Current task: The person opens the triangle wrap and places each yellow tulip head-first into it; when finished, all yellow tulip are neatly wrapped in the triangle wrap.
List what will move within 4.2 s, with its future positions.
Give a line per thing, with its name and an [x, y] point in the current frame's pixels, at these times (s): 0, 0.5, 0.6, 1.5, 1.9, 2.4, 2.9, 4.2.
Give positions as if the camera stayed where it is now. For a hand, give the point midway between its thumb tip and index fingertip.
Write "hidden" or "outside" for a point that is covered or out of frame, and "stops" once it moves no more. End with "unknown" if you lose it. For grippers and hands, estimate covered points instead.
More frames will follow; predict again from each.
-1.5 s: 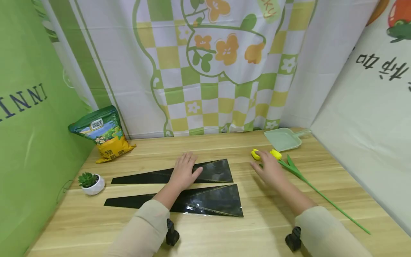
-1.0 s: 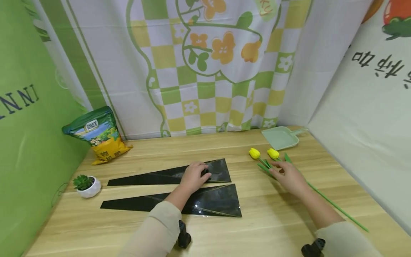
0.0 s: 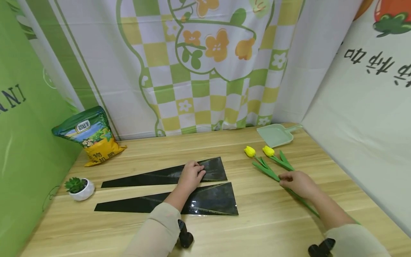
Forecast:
yellow tulip with green stem: [279, 181] [278, 179] [278, 179] [273, 163] [269, 153] [270, 149] [258, 153] [224, 160]
right hand: [281, 179] [280, 179] [280, 178] [272, 163] [271, 152] [270, 150] [258, 153] [225, 161]

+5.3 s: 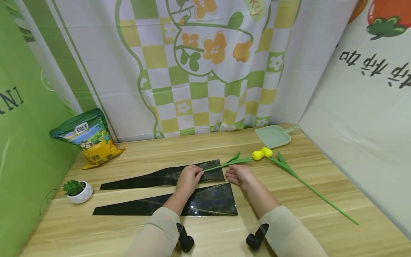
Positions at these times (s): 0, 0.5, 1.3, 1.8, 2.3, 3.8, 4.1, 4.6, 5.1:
yellow tulip with green stem: [222, 166] [222, 166] [222, 166] [222, 166] [220, 165] [208, 167] [208, 167] [208, 167] [198, 170]
right hand: [233, 166] [252, 155] [250, 159] [248, 158] [247, 155] [241, 154] [244, 154] [249, 152] [238, 159]

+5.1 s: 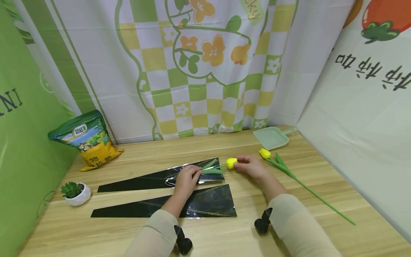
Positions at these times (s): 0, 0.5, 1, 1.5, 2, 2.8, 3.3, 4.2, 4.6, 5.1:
yellow tulip with green stem: [196, 171] [185, 174] [179, 176] [176, 177] stops
yellow tulip with green stem: [296, 179] [296, 179] [296, 179] [296, 179] [296, 179] [296, 179] [296, 179] [299, 182] [287, 168] [275, 163]
left hand: [205, 170] [205, 170] [205, 170] [206, 169] [205, 167] [219, 196] [219, 200] [219, 200] [217, 198] [216, 194]
right hand: [237, 161] [225, 165] [221, 167] [219, 166] [230, 161] [284, 166] [303, 179] [301, 183] [289, 173] [272, 166]

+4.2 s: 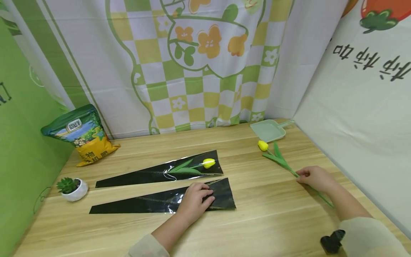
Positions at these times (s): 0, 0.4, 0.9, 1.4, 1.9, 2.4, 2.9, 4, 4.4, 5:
yellow tulip with green stem: [296, 175] [284, 161] [272, 156] [273, 152] [257, 161] [239, 171] [237, 172] [234, 175] stops
right hand: [298, 175] [286, 166] [269, 159] [267, 157] [251, 165] [236, 174] [230, 177] [228, 179] [230, 179] [256, 166]

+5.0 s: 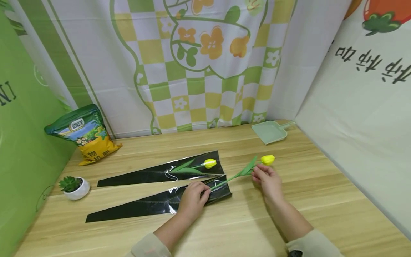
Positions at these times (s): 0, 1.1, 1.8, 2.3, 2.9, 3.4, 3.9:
yellow tulip with green stem: [234, 177] [235, 178] [222, 182] [221, 182] [220, 183] [213, 188] [202, 192]
right hand: [257, 167] [254, 166] [239, 173] [248, 168] [258, 163] [252, 172] [242, 178]

